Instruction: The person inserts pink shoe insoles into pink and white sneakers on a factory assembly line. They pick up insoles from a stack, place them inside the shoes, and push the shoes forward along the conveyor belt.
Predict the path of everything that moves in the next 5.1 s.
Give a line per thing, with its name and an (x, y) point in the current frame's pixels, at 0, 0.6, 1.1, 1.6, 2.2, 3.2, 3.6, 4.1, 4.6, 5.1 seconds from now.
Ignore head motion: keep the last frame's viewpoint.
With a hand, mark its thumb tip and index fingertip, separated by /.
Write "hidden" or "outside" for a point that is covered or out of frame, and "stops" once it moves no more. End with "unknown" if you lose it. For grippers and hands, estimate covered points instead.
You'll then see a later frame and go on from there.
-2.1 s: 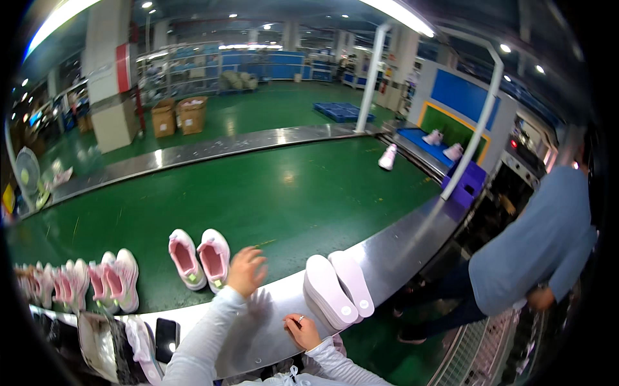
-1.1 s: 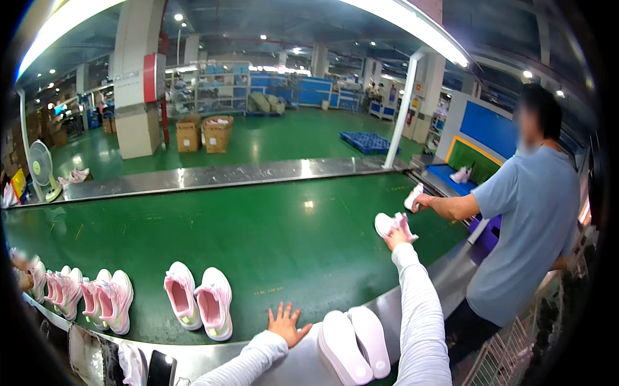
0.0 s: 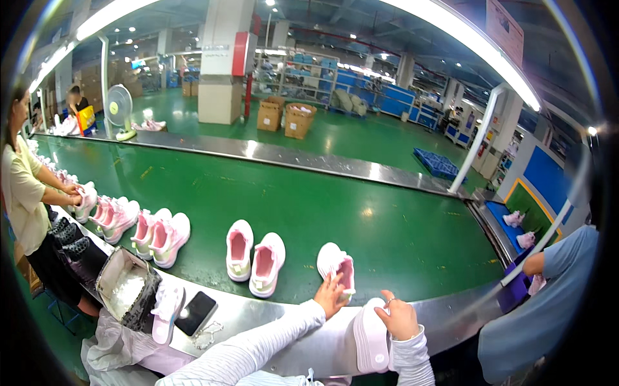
pink and white sneaker: (336, 267) (336, 272) (332, 270) (329, 260) (333, 263) (330, 267) (320, 266) (321, 267) (330, 271) (320, 273)
pink and white sneaker: (468, 221) (468, 221) (468, 221) (468, 221) (468, 221) (468, 221) (468, 221) (468, 221) (468, 221) (448, 250)
pink insole: (375, 333) (383, 321) (338, 270) hidden hidden hidden hidden hidden hidden hidden
left hand: (347, 301)/(345, 287) (338, 260)/(334, 253) (334, 256)/(328, 257) (318, 261)/(324, 254) (320, 262)/(326, 256) (333, 280)/(331, 280) (315, 282)/(316, 282) (302, 284)/(303, 284) (323, 284)/(323, 273) (316, 296)/(306, 278)
right hand: (373, 314)/(381, 297) (381, 331)/(391, 318) (339, 279)/(342, 282) (315, 265)/(321, 263) (320, 267)/(324, 265) (333, 349)/(332, 346) (326, 345)/(325, 343) (327, 344)/(327, 342) (424, 291)/(421, 288) (439, 258)/(448, 245)

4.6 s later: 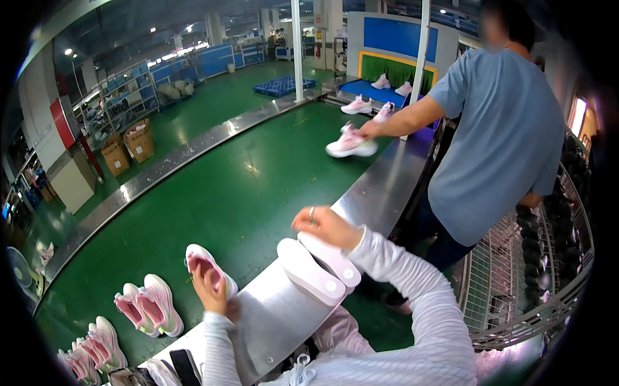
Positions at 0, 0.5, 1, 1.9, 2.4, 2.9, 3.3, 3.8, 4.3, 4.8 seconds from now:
pink and white sneaker: (209, 270) (206, 276) (202, 276) (182, 275) stops
pink and white sneaker: (350, 144) (320, 156) (262, 200) (215, 260) (221, 264) (214, 259) (210, 256) (217, 256) (218, 258) (219, 266)
pink insole: (331, 259) (331, 259) (331, 259) (330, 252) (256, 258) hidden hidden hidden hidden hidden
left hand: (222, 281)/(213, 273) (227, 296)/(205, 287) (223, 296)/(203, 289) (243, 275)/(238, 271) (215, 251)/(205, 242) (219, 250)/(210, 244) (213, 253)/(206, 249) (214, 254)/(205, 250) (227, 269)/(225, 269) (217, 282)/(216, 281)
right hand: (298, 227)/(296, 225) (319, 169)/(318, 151) (254, 221)/(260, 215) (334, 262)/(337, 233) (260, 256)/(260, 256) (221, 261)/(228, 259) (211, 265)/(212, 257) (216, 264)/(217, 263) (301, 301)/(296, 301) (293, 303)/(288, 300)

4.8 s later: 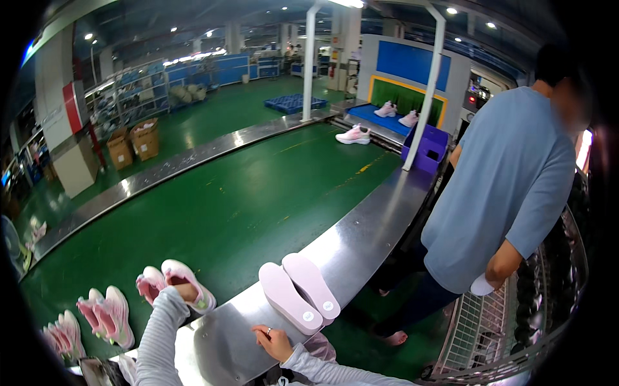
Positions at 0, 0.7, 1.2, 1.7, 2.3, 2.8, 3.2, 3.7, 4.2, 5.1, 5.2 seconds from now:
pink and white sneaker: (188, 285) (184, 286) (182, 286) (181, 283) (177, 291) (175, 292) (173, 305) (156, 295) (138, 303) stops
pink and white sneaker: (378, 146) (378, 146) (378, 146) (378, 146) (340, 165) (343, 170) (335, 172) (229, 240) (225, 253) (233, 260) (232, 260)
pink insole: (289, 295) (289, 295) (289, 295) (289, 295) (289, 295) (289, 295) (289, 295) (289, 295) (289, 296) (228, 262) (224, 260)
left hand: (189, 298)/(188, 297) (188, 297)/(186, 296) (181, 309)/(179, 309) (188, 300)/(190, 304) (206, 332)/(201, 325) (201, 335)/(186, 325) (191, 346)/(172, 338) (171, 324)/(156, 317) (227, 259)/(209, 244) (222, 256)/(220, 247) (221, 257)/(220, 248)
right hand: (257, 333)/(253, 330) (257, 330)/(252, 327) (253, 334)/(249, 330) (330, 268)/(321, 270) (356, 176)/(356, 162) (357, 179)/(359, 171) (341, 175)/(342, 165) (235, 271)/(228, 262) (298, 314)/(299, 287) (237, 262)/(239, 257) (229, 265)/(233, 261)

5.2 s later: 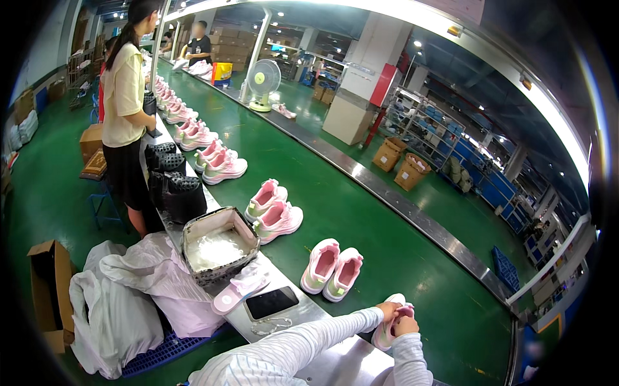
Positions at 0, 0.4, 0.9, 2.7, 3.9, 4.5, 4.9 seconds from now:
pink and white sneaker: (393, 322) (389, 320) (395, 323) (369, 306) (359, 307) (373, 303) (378, 304)
pink and white sneaker: hidden hidden hidden hidden (471, 361) (410, 318) (402, 327)
left hand: (396, 314)/(401, 309) (396, 313)/(402, 308) (406, 310)/(409, 306) (384, 291)/(382, 293) (199, 246)/(199, 240) (375, 324)/(373, 314) (384, 328)/(391, 309)
right hand: (395, 325)/(398, 325) (389, 313)/(391, 315) (396, 336)/(397, 331) outside (464, 373)/(476, 366) (393, 340)/(400, 327) outside

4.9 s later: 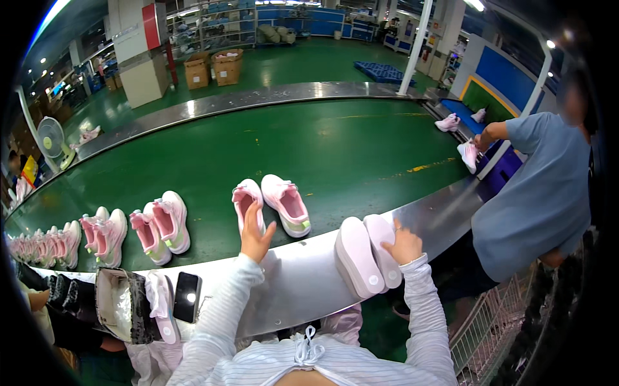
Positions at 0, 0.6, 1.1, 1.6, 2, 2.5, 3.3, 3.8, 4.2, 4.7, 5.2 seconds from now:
pink and white sneaker: (248, 205) (226, 203) stops
pink and white sneaker: (286, 205) (277, 207) (276, 203) (270, 194) (267, 195) (263, 199) (273, 202) (267, 205) (257, 205) stops
pink insole: (383, 248) (335, 219) (279, 199) hidden hidden hidden hidden hidden hidden hidden hidden
left hand: (272, 221)/(257, 201) (273, 185)/(270, 187) (269, 186)/(268, 185) (270, 188)/(268, 190) (266, 191)/(264, 192) (267, 195)/(267, 194) (242, 193)/(250, 202) (286, 217)/(276, 214) (264, 245)/(258, 232) (266, 255)/(264, 247) (280, 236)/(273, 225)
right hand: (380, 246)/(395, 219) (344, 225)/(346, 225) (277, 202)/(283, 201) (264, 206)/(263, 194) (259, 203)/(263, 193) (301, 260)/(300, 257) (304, 283)/(303, 280) (318, 282)/(316, 281) (314, 281)/(313, 281) (315, 284)/(314, 282) (318, 287)/(316, 286)

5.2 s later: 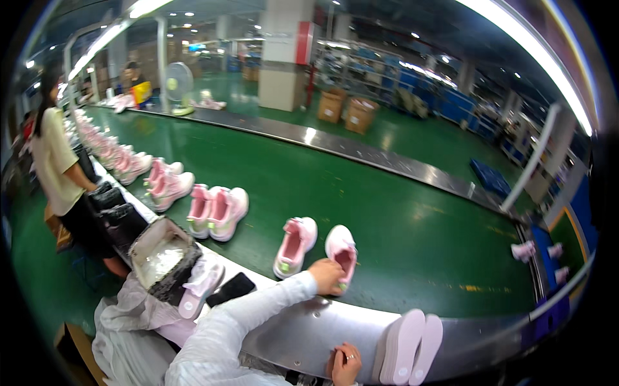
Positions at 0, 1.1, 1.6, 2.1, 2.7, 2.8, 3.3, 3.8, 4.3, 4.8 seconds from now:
pink and white sneaker: (339, 257) (307, 247) stops
pink and white sneaker: hidden (508, 275) (480, 266) (463, 261) (372, 266) (374, 269) (366, 269) (363, 264) (363, 258) (363, 258)
pink insole: (406, 345) (406, 345) hidden hidden (412, 339) (411, 341) (421, 321) hidden hidden hidden
left hand: (339, 293)/(339, 281) (354, 284)/(351, 275) (335, 276)/(333, 271) (335, 279)/(332, 269) (369, 297)/(373, 284) (368, 296)/(370, 286) (374, 252)/(368, 252) (363, 254)/(365, 249) (357, 254)/(362, 250) (359, 252)/(362, 251)
right hand: (339, 353)/(338, 351) (476, 329)/(470, 325) unknown

